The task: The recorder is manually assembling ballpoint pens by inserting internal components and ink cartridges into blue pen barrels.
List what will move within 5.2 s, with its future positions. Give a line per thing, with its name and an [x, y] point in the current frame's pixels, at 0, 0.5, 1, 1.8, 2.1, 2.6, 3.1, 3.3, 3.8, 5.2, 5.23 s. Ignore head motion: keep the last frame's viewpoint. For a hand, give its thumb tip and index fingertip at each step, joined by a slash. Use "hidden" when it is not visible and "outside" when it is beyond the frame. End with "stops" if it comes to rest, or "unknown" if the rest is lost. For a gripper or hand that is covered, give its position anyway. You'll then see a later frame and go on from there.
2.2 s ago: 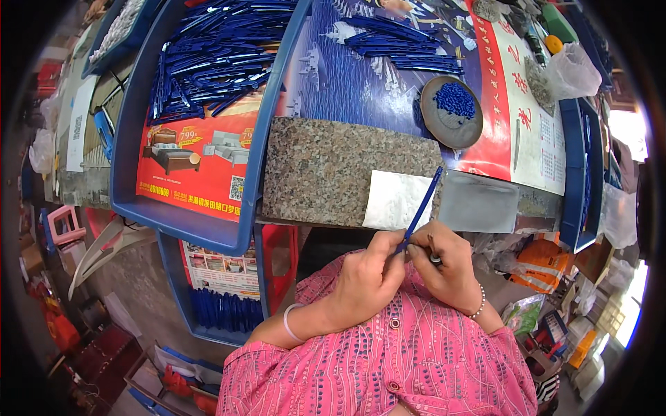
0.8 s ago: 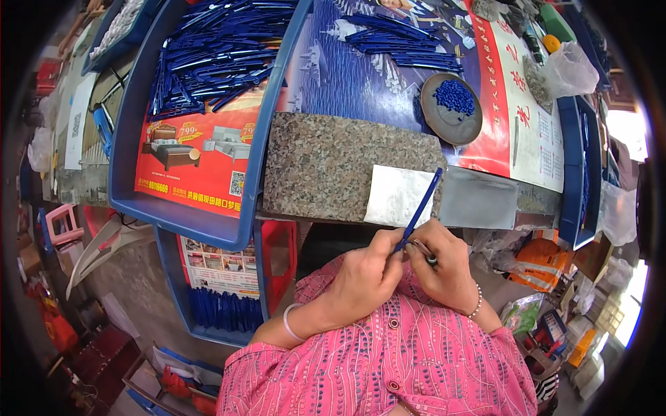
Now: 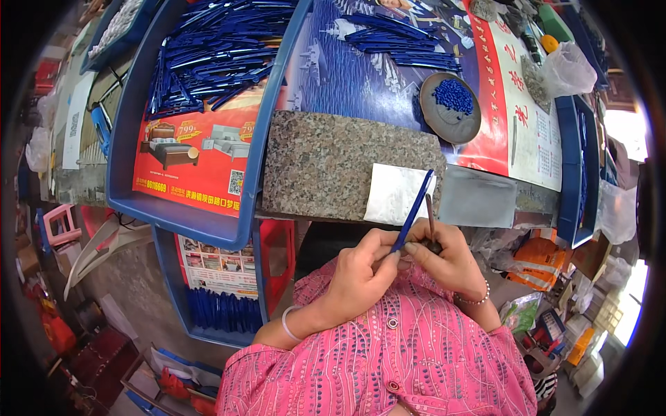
blue plastic stick with curved end: [414, 211] [418, 212] [411, 207] [414, 202] [415, 202] [419, 201] [414, 190] [413, 194] [422, 197] [430, 205] [432, 205]
dark-handled screwdriver: [432, 229] [419, 236] [412, 239] [441, 224] [428, 234] [411, 246] [421, 256] [467, 221] [466, 215] [444, 244] [444, 240]
left hand: [394, 253]/[399, 239] [393, 257]/[395, 238] [393, 257]/[394, 239] [398, 245]/[402, 231] [395, 245]/[396, 228] [394, 247]/[395, 223] [394, 235]/[395, 215] [397, 239]/[398, 223] [407, 242]/[411, 227] [405, 251]/[408, 224] [405, 252]/[408, 225]
right hand: [410, 251]/[413, 244] [409, 251]/[414, 247] [407, 250]/[412, 245] [420, 238]/[419, 232] [411, 243]/[416, 235] [409, 245]/[413, 238] [414, 251]/[420, 245] [439, 237]/[444, 238] [451, 233]/[446, 225] [423, 245]/[433, 228] [425, 244]/[434, 227]

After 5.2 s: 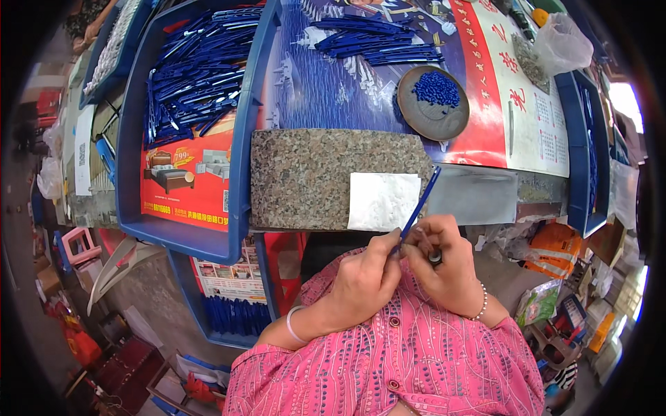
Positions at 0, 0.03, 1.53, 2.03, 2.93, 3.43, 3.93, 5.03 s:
blue plastic stick with curved end: [417, 209] [419, 209] [423, 222] [418, 221] [392, 194] [390, 195] [390, 192] [404, 226]
dark-handled screwdriver: [432, 250] [431, 245] [443, 217] [433, 224] [383, 258] [385, 246] [382, 259] [452, 209]
left hand: [394, 257]/[394, 231] [394, 258]/[394, 232] [402, 265]/[413, 251] [395, 257]/[399, 259] [385, 238]/[397, 239] [386, 240]/[398, 242] [385, 239]/[395, 240] [380, 250]/[403, 255]
right hand: [411, 251]/[418, 234] [413, 250]/[420, 233] [419, 223]/[417, 216] [408, 231]/[409, 222] [415, 244]/[397, 226] [396, 233]/[392, 222] [396, 254]/[393, 236] [411, 216]/[398, 220]

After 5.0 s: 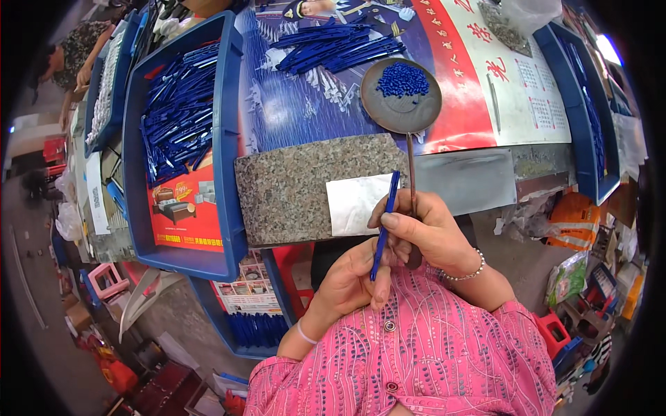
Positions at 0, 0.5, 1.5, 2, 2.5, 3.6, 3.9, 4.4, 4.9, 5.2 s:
dark-handled screwdriver: [413, 206] [404, 204] [429, 193] [445, 131] [452, 87] stops
metal tweezers: [494, 103] [494, 103] [494, 103] [494, 103] [493, 98] [504, 155] [477, 173] [409, 209] [394, 209] [395, 211]
left hand: [364, 253]/[391, 256] [365, 248]/[382, 248] [372, 239]/[375, 213] [377, 211]/[386, 188] [389, 220]/[391, 196] [376, 205]/[401, 200] [375, 206]/[398, 201] [371, 206]/[392, 204] [368, 208]/[386, 209] [371, 209]/[388, 212]
right hand: [384, 217]/[376, 222] [376, 219]/[370, 217] [407, 193]/[403, 213] [497, 118]/[502, 92] [511, 117]/[510, 93] [515, 167]/[503, 149] [501, 175]/[470, 174] [426, 214]/[413, 197] [425, 226]/[408, 202] [427, 227]/[410, 201]

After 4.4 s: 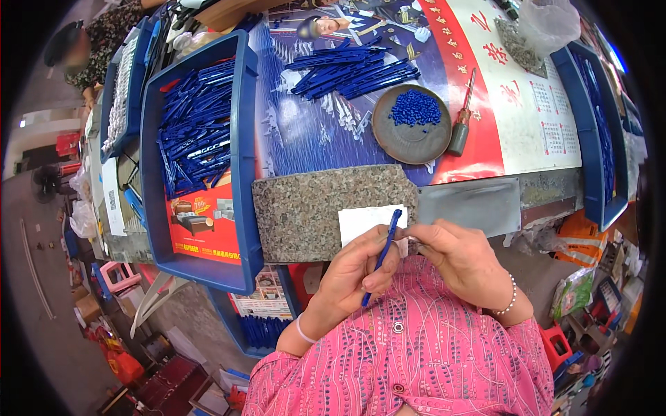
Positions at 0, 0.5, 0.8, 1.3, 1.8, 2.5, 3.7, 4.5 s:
blue plastic stick with curved end: [382, 257] [381, 256] [382, 258] [385, 258] [385, 259] [384, 259] [392, 248] [375, 262]
metal tweezers: [414, 240] [402, 238] [404, 240] [403, 241] [402, 241] [403, 248] [407, 249] [488, 218]
left hand: [379, 235]/[399, 233] [376, 237]/[392, 239] [379, 239]/[394, 243] [379, 239]/[395, 244] [380, 237]/[394, 243] [375, 242]/[386, 243] [389, 256]/[390, 254] [374, 245]/[392, 244]
right hand: [429, 247]/[417, 232] [428, 256]/[412, 236] [429, 257]/[414, 235] [427, 259]/[414, 236] [427, 262]/[415, 236] [417, 265]/[409, 237] [417, 263]/[415, 247] [482, 221]/[477, 201]

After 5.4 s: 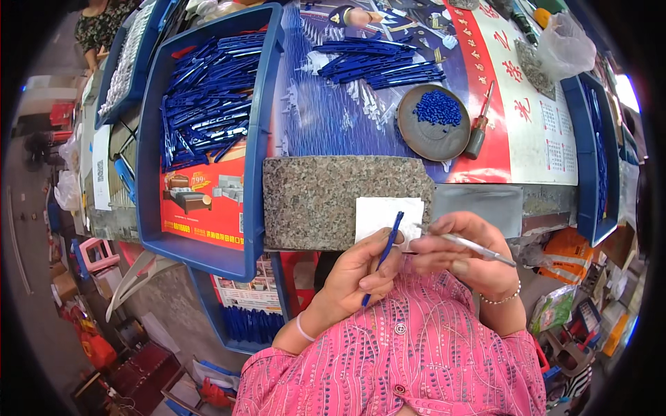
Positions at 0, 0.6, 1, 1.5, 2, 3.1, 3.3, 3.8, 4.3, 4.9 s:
blue plastic stick with curved end: [384, 257] [387, 257] [388, 257] [388, 256] hidden [388, 256] [383, 256] [387, 249] [379, 252] [387, 243]
dark-handled screwdriver: [482, 122] [482, 122] [482, 122] [482, 122] [482, 122] [482, 122] [482, 122] [482, 122] [471, 124] [427, 235]
metal tweezers: [473, 248] [442, 207] [439, 201] [436, 201] [435, 198] [437, 218] [488, 180] [506, 161] [518, 146] [518, 146]
left hand: [381, 238]/[398, 240] [387, 234]/[407, 246] stops
right hand: [463, 251]/[435, 223] [422, 221]/[422, 216] [418, 219]/[420, 215] [412, 220]/[415, 215] [411, 214]/[417, 212] [407, 234]/[413, 227] [467, 187]/[463, 194] [502, 137]/[511, 125] [474, 122]/[479, 107] [439, 223]/[443, 214]

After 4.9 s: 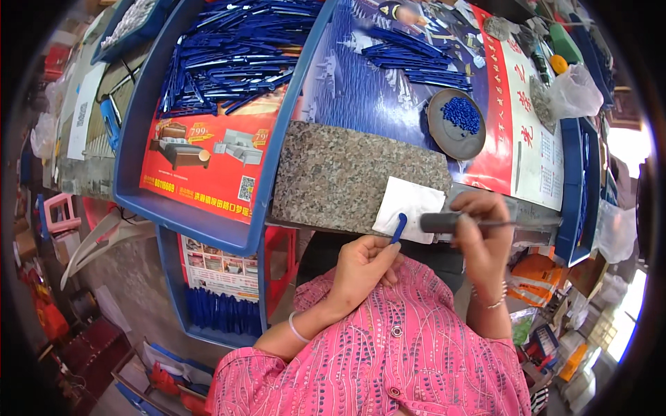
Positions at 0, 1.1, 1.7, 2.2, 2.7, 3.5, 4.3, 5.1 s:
blue plastic stick with curved end: [398, 233] [400, 236] [415, 259] [402, 270] [372, 253] [197, 288] [200, 273] [202, 297]
dark-handled screwdriver: [463, 223] [471, 232] [461, 235] [463, 230] [452, 247] hidden hidden hidden
left hand: [396, 246]/[399, 251] [397, 245]/[402, 255] [411, 268]/[414, 262] [409, 253]/[420, 259] [330, 270]/[348, 248] [209, 296]/[204, 295] [257, 224]/[249, 214] [213, 308]/[208, 304]
right hand: [466, 215]/[471, 208] [436, 225]/[435, 219] [430, 245]/[425, 244] [431, 235]/[431, 240] [414, 251]/[421, 250] [446, 203]/[450, 191] [445, 196]/[448, 180] [444, 195]/[448, 180]

